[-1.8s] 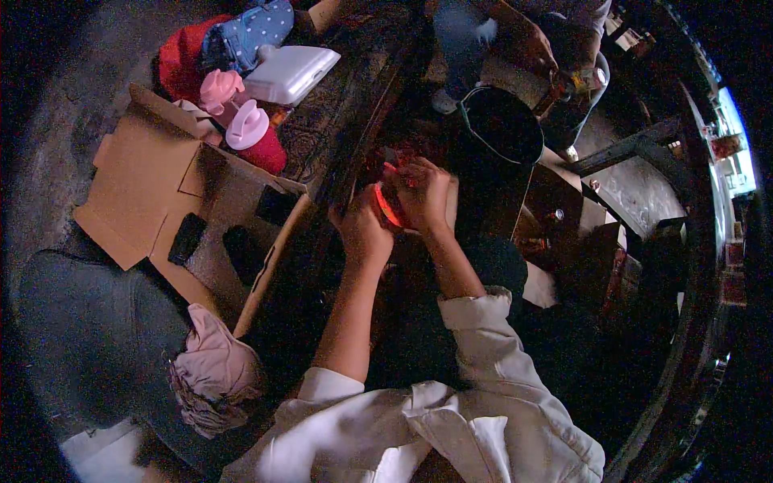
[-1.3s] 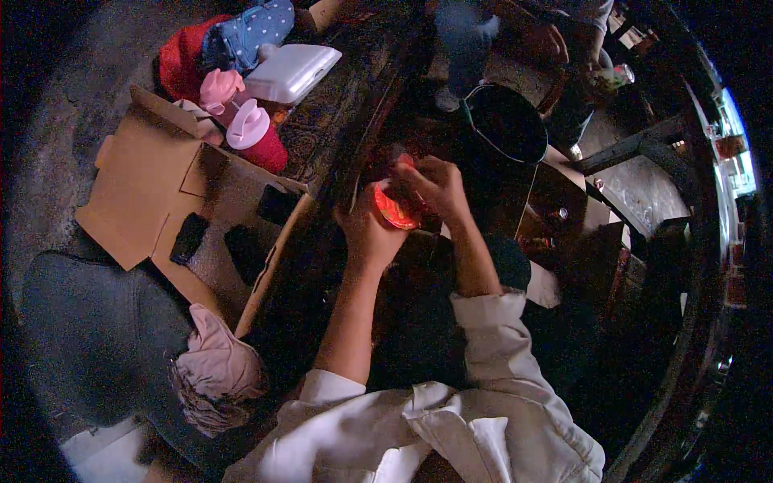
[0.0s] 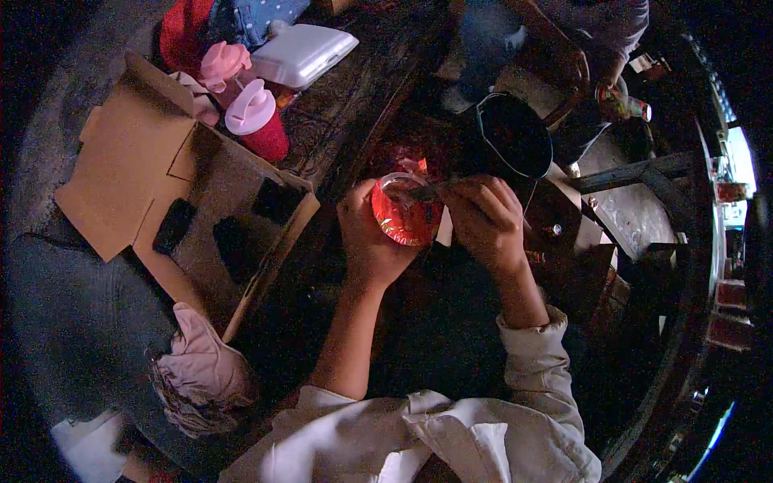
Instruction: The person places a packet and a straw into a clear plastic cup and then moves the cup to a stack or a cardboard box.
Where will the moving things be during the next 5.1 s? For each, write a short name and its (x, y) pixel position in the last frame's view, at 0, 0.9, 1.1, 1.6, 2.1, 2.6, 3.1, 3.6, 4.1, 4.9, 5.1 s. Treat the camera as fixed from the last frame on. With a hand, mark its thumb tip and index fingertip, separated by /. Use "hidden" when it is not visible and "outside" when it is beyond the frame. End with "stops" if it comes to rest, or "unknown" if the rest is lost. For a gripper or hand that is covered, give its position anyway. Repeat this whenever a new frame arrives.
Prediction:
clear printed plastic cup: (403, 211) (416, 218) (412, 212) (415, 210) (421, 214) (426, 217) (426, 222) (421, 210) (423, 211) (421, 209) (411, 195)
red printed film lid: (406, 211) (418, 217) (414, 211) (418, 206) (425, 211) (428, 213) (428, 219) (422, 204) (422, 204) (419, 203) (403, 190)
small metal blade: (425, 193) (426, 193) (438, 193) (435, 190) (437, 194) (442, 199) (442, 205) (438, 198) (441, 199) (452, 175) (458, 168)
left hand: (437, 221)/(385, 181) (449, 240)/(407, 190) (448, 234)/(407, 183) (447, 232)/(422, 186) (454, 242)/(427, 193) (453, 246)/(433, 196) (454, 249)/(437, 206) (448, 231)/(425, 190) (445, 231)/(426, 191) (442, 227)/(416, 186) (430, 216)/(402, 182)
right hand: (454, 202)/(447, 194) (453, 209)/(445, 198) (466, 204)/(457, 192) (458, 209)/(450, 195) (453, 213)/(447, 199) (458, 217)/(457, 208) (459, 220)/(454, 208) (455, 216)/(451, 178) (458, 207)/(456, 179) (458, 189)/(455, 163) (468, 174)/(473, 154)

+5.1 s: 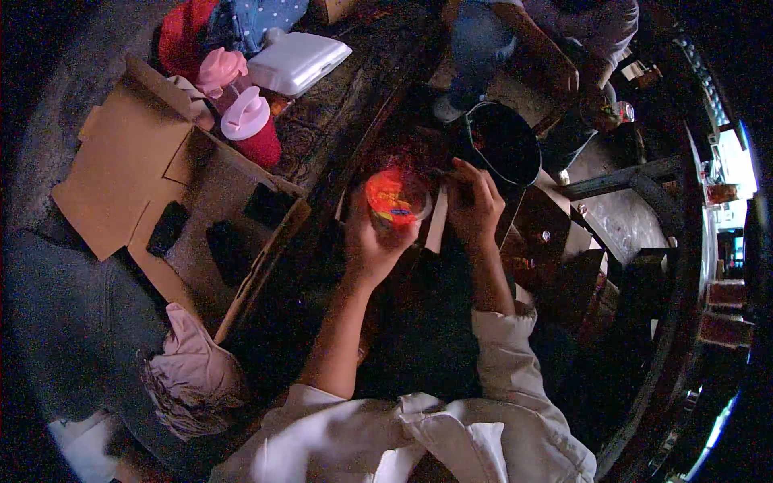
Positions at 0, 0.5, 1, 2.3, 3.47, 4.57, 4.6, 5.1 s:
clear printed plastic cup: (397, 200) (395, 206) (403, 206) (417, 218) (391, 195) (393, 210) (393, 210) (403, 215)
red printed film lid: (390, 196) (390, 201) (399, 197) (410, 206) (384, 188) (391, 199) (390, 199) (409, 194)
small metal blade: (444, 174) (436, 185) (427, 196) (438, 215) (466, 146) hidden hidden hidden
left hand: (416, 221)/(389, 188) (419, 222)/(395, 184) (429, 215)/(414, 193) (441, 236)/(432, 201) (417, 213)/(386, 178) (407, 232)/(380, 192) (407, 232)/(380, 193) (421, 235)/(400, 192)
right hand: (454, 180)/(459, 160) (466, 196)/(467, 186) (459, 210)/(450, 201) (454, 209)/(440, 183) (456, 163)/(465, 152) (415, 194)/(420, 185) (415, 194)/(420, 185) (421, 188)/(427, 180)

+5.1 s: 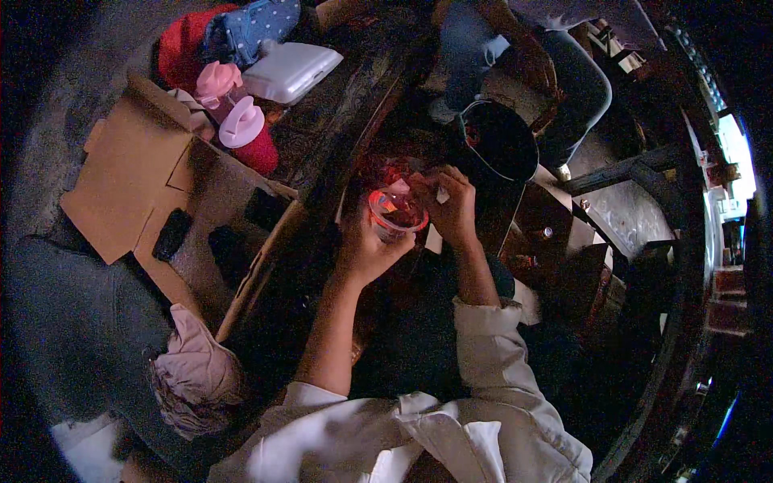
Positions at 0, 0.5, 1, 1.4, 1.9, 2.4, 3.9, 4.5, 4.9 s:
clear printed plastic cup: (396, 214) (393, 210) (379, 207) (389, 210) (394, 214) (394, 208) (362, 191) (369, 193) (380, 195)
red printed film lid: (402, 193) (408, 190) (394, 196) (413, 187) (421, 168) hidden hidden hidden hidden
small metal blade: hidden hidden hidden hidden hidden hidden (437, 163) (447, 133) (411, 187)
left hand: (415, 233)/(392, 192) (404, 232)/(377, 188) (394, 223)/(363, 182) (407, 226)/(383, 186) (411, 233)/(385, 188) (417, 224)/(384, 181) (391, 201)/(349, 176) (397, 210)/(353, 174) (410, 212)/(375, 177)
right hand: (414, 187)/(419, 179) (414, 202)/(412, 187) (405, 201)/(411, 191) (413, 189)/(419, 181) (425, 179)/(429, 169) (424, 169)/(439, 170) (437, 167)/(443, 156) (440, 162)/(445, 149) (446, 194)/(435, 183)

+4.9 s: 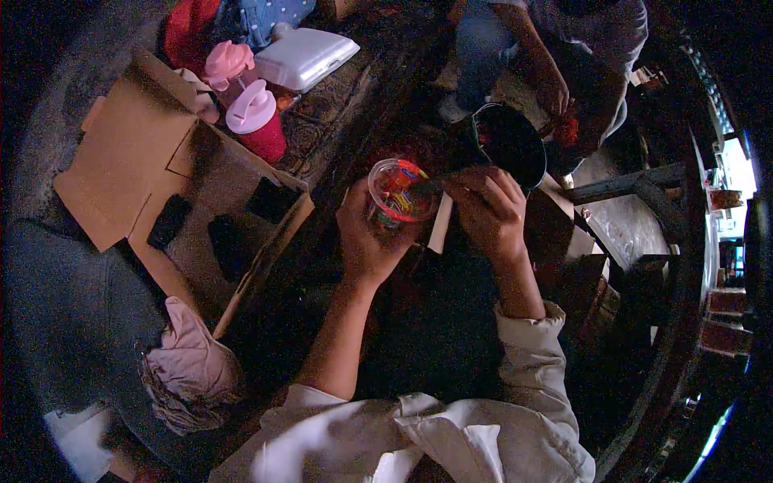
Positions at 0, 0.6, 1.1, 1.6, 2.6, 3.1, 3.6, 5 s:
clear printed plastic cup: (397, 194) (409, 204) (418, 211) (399, 196) (405, 204) (400, 209) (403, 213) (407, 229)
small metal blade: (428, 188) (437, 191) (442, 209) hidden hidden hidden hidden hidden
left hand: (427, 215)/(392, 175) (434, 228)/(412, 184) (446, 239)/(428, 194) (426, 221)/(399, 179) (413, 233)/(393, 180) (405, 227)/(387, 188) (414, 234)/(397, 194) (433, 245)/(409, 195)
right hand: (462, 198)/(453, 187) (460, 201)/(452, 187) (453, 210)/(439, 174) (469, 179)/(479, 166) (430, 195)/(428, 186) (428, 199)/(426, 191) (429, 195)/(429, 188) (437, 175)/(448, 171)

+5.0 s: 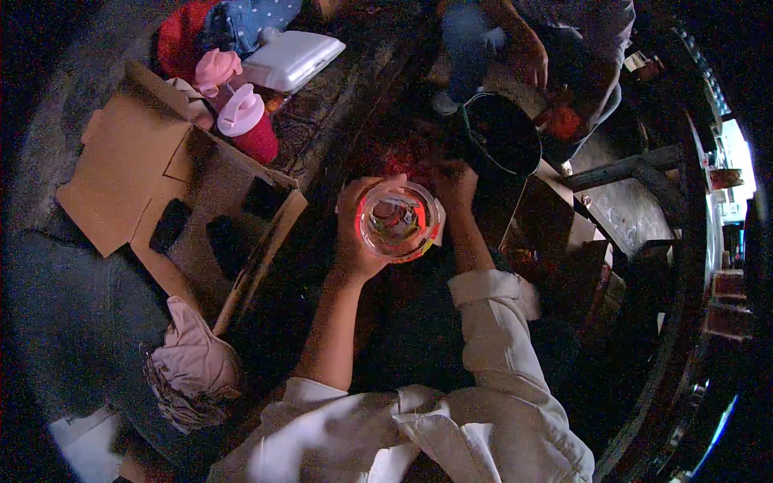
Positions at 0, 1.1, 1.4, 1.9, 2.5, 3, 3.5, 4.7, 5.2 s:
clear printed plastic cup: (397, 219) (358, 187) (358, 179) (720, 176) hidden hidden hidden hidden (621, 97)
small metal blade: hidden (456, 176) (490, 218) (530, 278) (549, 272) (553, 271) (548, 270) hidden (645, 290)
stack of red-rimmed plastic cups: (729, 320) (729, 320) (729, 320) (729, 320) (729, 320) (729, 320) (733, 319) (737, 298) (633, 166)
left hand: (424, 234)/(397, 185) (391, 199)/(346, 168) (387, 192)/(353, 157) (710, 201)/(731, 158) unknown
right hand: (431, 167)/(442, 162) (464, 159)/(468, 155) (561, 254)/(562, 249) (546, 276)/(546, 271) (537, 280)/(538, 273) (536, 283)/(537, 275) (534, 283)/(535, 276) (550, 292)/(554, 285) (630, 299)/(631, 293)

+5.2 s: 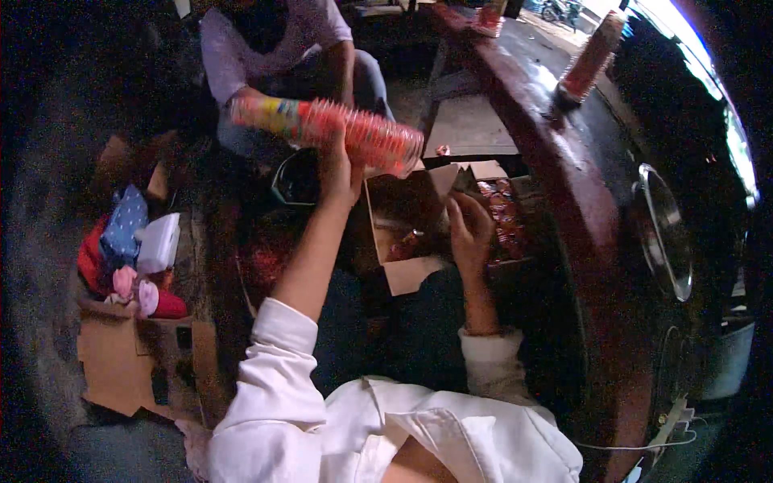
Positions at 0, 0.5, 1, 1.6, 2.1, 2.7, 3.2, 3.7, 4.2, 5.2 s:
clear printed plastic cup: (268, 115) (264, 206) (221, 232) (227, 229) (229, 229) (231, 226) (230, 229) (231, 229) (233, 229) (238, 228)
small metal blade: (461, 184) (401, 174) (337, 166) (339, 166) (347, 166) (351, 165) (350, 165) (352, 166) (354, 165) (370, 150)
stack of red-rimmed plastic cups: (336, 129) (325, 198) (273, 202) (279, 203) (283, 203) (285, 201) stops
left hand: (333, 122)/(348, 116) (320, 201)/(337, 194) (262, 209)/(274, 192) (269, 210)/(283, 190) (277, 207)/(288, 190) (283, 204)/(287, 189) (285, 210)/(294, 193) (289, 207)/(297, 192) (292, 206)/(297, 192) (300, 206)/(303, 194)
right hand: (451, 205)/(451, 199) (402, 183)/(402, 177) (337, 178)/(338, 177) (340, 182)/(341, 181) (340, 184)/(346, 181) (341, 184)/(349, 181) (339, 184)/(350, 180) (338, 187)/(351, 180) (339, 186)/(352, 175) (337, 190)/(364, 162)

